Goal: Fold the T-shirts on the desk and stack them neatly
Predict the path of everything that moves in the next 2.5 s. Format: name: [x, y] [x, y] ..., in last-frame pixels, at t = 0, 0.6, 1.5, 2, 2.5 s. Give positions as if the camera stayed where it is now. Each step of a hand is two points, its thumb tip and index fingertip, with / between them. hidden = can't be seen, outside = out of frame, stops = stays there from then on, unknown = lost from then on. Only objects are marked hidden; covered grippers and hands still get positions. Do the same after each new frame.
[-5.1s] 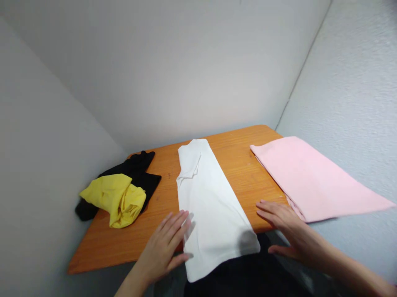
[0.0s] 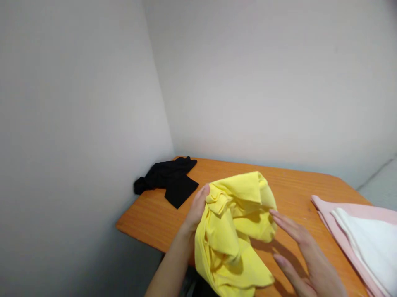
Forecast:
yellow T-shirt: [233, 231] [234, 248] [247, 235] [278, 214] [248, 228]
left hand: [208, 191]/[209, 188] [215, 212]/[213, 218] [173, 209]/[174, 211] [151, 131]/[167, 124] [203, 203]/[204, 192]
right hand: [278, 252]/[276, 221] [253, 234]/[253, 244] unknown

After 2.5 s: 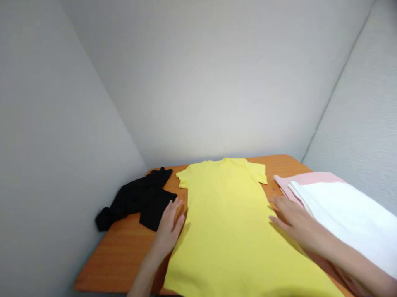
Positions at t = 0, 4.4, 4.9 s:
yellow T-shirt: [230, 227] [216, 210] [219, 218]
left hand: [181, 218]/[181, 204] [193, 178]/[189, 179] [196, 176]/[195, 171]
right hand: [274, 218]/[272, 206] [197, 185]/[202, 173] [195, 198]/[198, 187]

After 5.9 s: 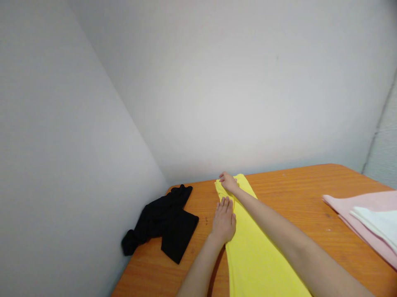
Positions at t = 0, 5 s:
plain black garment: [174, 232] [169, 253]
left hand: [234, 216]/[233, 203] [182, 261]/[179, 248]

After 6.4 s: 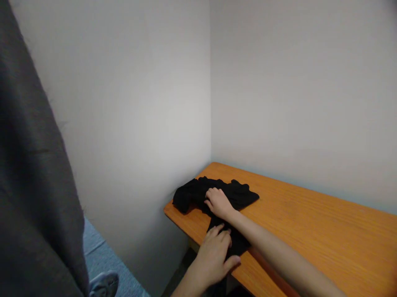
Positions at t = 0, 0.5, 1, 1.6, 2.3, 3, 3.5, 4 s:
black T-shirt with logo: [226, 194] [292, 183] outside [339, 277] hidden [336, 272] [295, 267] [295, 267]
plain black garment: [220, 231] [225, 203] stops
left hand: [239, 260]/[235, 247] [217, 210]/[219, 202] [298, 231]/[304, 230] [340, 287]/[326, 260] [243, 226]/[242, 218] [263, 160]/[260, 156] [210, 192]/[209, 186] [263, 207]/[259, 197]
right hand: [206, 198]/[208, 197] [331, 143]/[326, 152] outside [328, 269]/[334, 269] unknown

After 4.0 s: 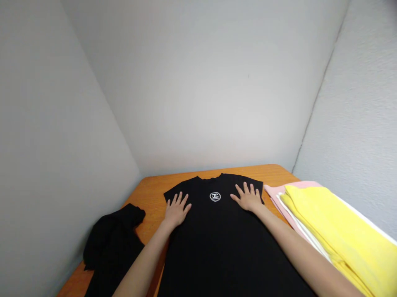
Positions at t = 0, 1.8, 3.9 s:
black T-shirt with logo: [223, 238] [202, 234] [207, 229]
left hand: [192, 204]/[189, 196] [190, 268]/[186, 266] [195, 177]/[193, 176]
right hand: [231, 194]/[237, 186] [189, 160]/[191, 161] [180, 231]/[186, 209]

